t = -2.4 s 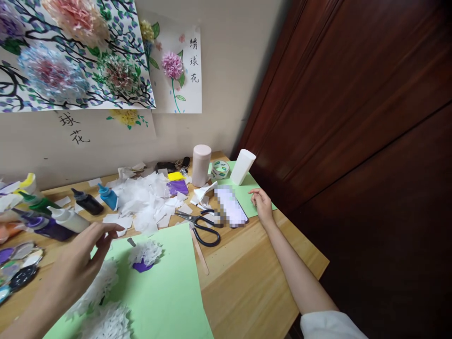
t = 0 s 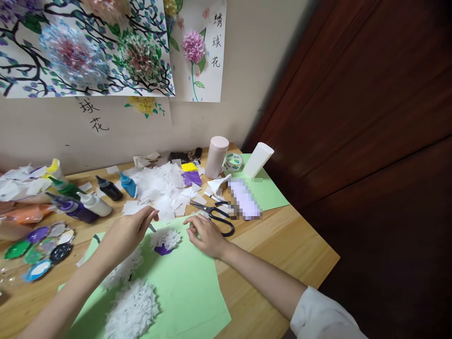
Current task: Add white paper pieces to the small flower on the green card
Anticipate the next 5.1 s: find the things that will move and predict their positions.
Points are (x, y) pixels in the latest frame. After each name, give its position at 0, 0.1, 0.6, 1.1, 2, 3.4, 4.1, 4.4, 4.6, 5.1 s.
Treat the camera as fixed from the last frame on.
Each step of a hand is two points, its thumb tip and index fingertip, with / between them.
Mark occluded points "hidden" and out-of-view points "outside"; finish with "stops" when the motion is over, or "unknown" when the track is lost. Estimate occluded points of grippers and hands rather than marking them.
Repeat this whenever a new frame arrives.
left hand: (156, 215)/(154, 220) (159, 214)/(155, 217) (161, 214)/(157, 216) (162, 214)/(158, 216) (159, 214)/(156, 216) (162, 219)/(159, 222) (166, 220)/(165, 221) (163, 217)/(163, 215) (163, 216)/(161, 217) (159, 206)/(158, 208)
right hand: (189, 231)/(183, 225) (187, 231)/(182, 225) (257, 203)/(249, 195) (256, 202)/(248, 194) (263, 204)/(255, 197) (248, 212)/(244, 219) (212, 232)/(217, 240) (212, 231)/(216, 239) (212, 230)/(217, 239) (209, 225)/(209, 233)

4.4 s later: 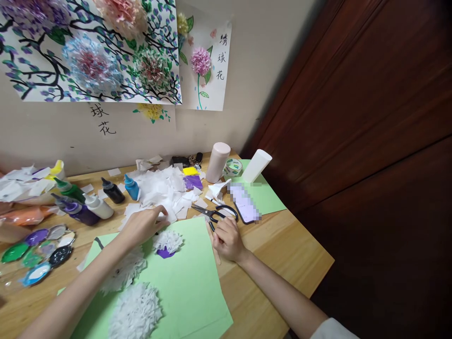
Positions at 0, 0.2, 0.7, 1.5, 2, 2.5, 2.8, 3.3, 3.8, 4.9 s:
left hand: (166, 219)/(165, 217) (166, 219)/(164, 220) (164, 208)/(161, 211) (155, 206)/(152, 206) (159, 210)/(153, 207) (153, 207)/(150, 207) (150, 205)/(148, 205) (150, 201)/(145, 202) (150, 201)/(145, 202) (153, 204)/(148, 203)
right hand: (214, 233)/(218, 242) (215, 233)/(219, 242) (212, 228)/(211, 236) (189, 237)/(183, 235) stops

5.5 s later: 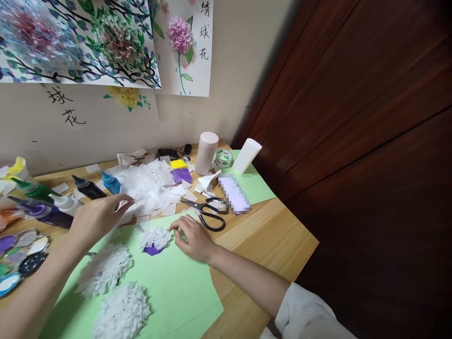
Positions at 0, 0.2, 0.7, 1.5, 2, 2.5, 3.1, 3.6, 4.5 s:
small white paper square: hidden (136, 203) (171, 231) (168, 238) (170, 236) (170, 235) (169, 236) (169, 239) (175, 237)
left hand: (131, 204)/(129, 203) (137, 202)/(131, 204) (169, 232)/(165, 237) (169, 231)/(165, 238) (170, 233)/(166, 240) (167, 232)/(166, 236) (169, 235)/(165, 242) (169, 232)/(165, 237) (171, 234)/(167, 239)
right hand: (177, 233)/(170, 233) (177, 233)/(170, 233) (173, 235)/(173, 228) (174, 236)/(173, 238) (171, 237)/(174, 238) (176, 236)/(175, 239) (172, 238)/(174, 242) (174, 239)/(179, 244) (251, 198)/(246, 190)

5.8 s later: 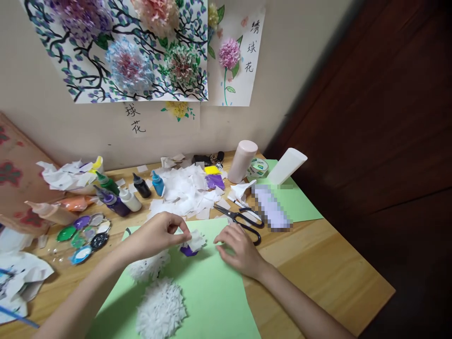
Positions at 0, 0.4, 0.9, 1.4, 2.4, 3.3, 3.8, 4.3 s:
wooden pencil: hidden hidden hidden (236, 248) (228, 239) stops
small white paper square: (191, 243) (180, 266) (191, 259) (189, 248) (199, 251) stops
left hand: (192, 233)/(185, 238) (180, 258)/(175, 262) (186, 254)/(187, 257) (183, 244)/(185, 246) (194, 245)/(192, 250) (198, 242)/(194, 247) (197, 239)/(192, 246) (197, 239)/(192, 244)
right hand: (220, 246)/(217, 244) (206, 253)/(198, 251) (207, 255)/(197, 252) (226, 233)/(232, 234) (290, 209)/(285, 200) (290, 212)/(279, 204) (285, 210)/(281, 199) (269, 219)/(286, 198)

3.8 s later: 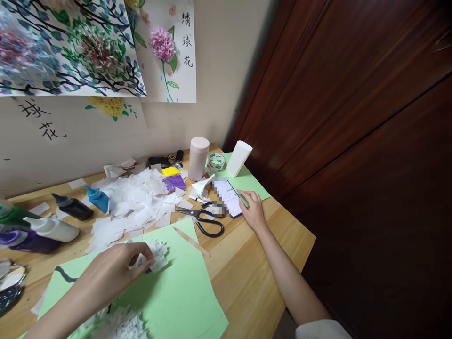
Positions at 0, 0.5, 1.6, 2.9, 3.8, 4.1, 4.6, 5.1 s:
small white paper square: (158, 264) (160, 264) (158, 262) (157, 264) (157, 264) (156, 265) (145, 278) (149, 287)
left hand: (153, 255)/(150, 263) (154, 255)/(150, 262) (153, 255)/(149, 263) (152, 254)/(148, 265) (151, 255)/(148, 265) (151, 256)/(148, 265) (140, 275)/(140, 273) (147, 284)/(148, 280)
right hand: (241, 199)/(237, 190) (229, 211)/(240, 188) (229, 211)/(237, 192) (229, 209)/(236, 191) (238, 195)/(231, 190) (236, 196)/(230, 190) (202, 232)/(195, 225) (193, 247)/(189, 245)

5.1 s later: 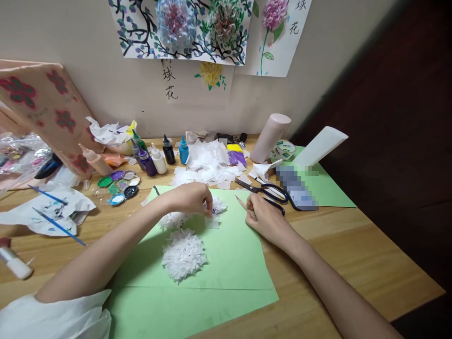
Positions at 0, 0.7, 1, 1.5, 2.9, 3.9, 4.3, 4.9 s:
small white paper square: (212, 221) (236, 220) (236, 221) (236, 225) (239, 222) (208, 218) (210, 214) (209, 212)
left hand: (213, 218)/(211, 216) (234, 212)/(227, 219) (234, 213)/(227, 219) (231, 219)/(231, 225) (235, 214)/(231, 221) (211, 213)/(204, 214) (210, 213)/(208, 212) (207, 205)/(206, 204)
right hand: (249, 213)/(246, 209) (317, 197)/(306, 195) (327, 187)/(312, 181) (310, 178)/(303, 169) (322, 179)/(311, 175) (250, 214)/(248, 206) (251, 213)/(245, 205) (263, 221)/(255, 216)

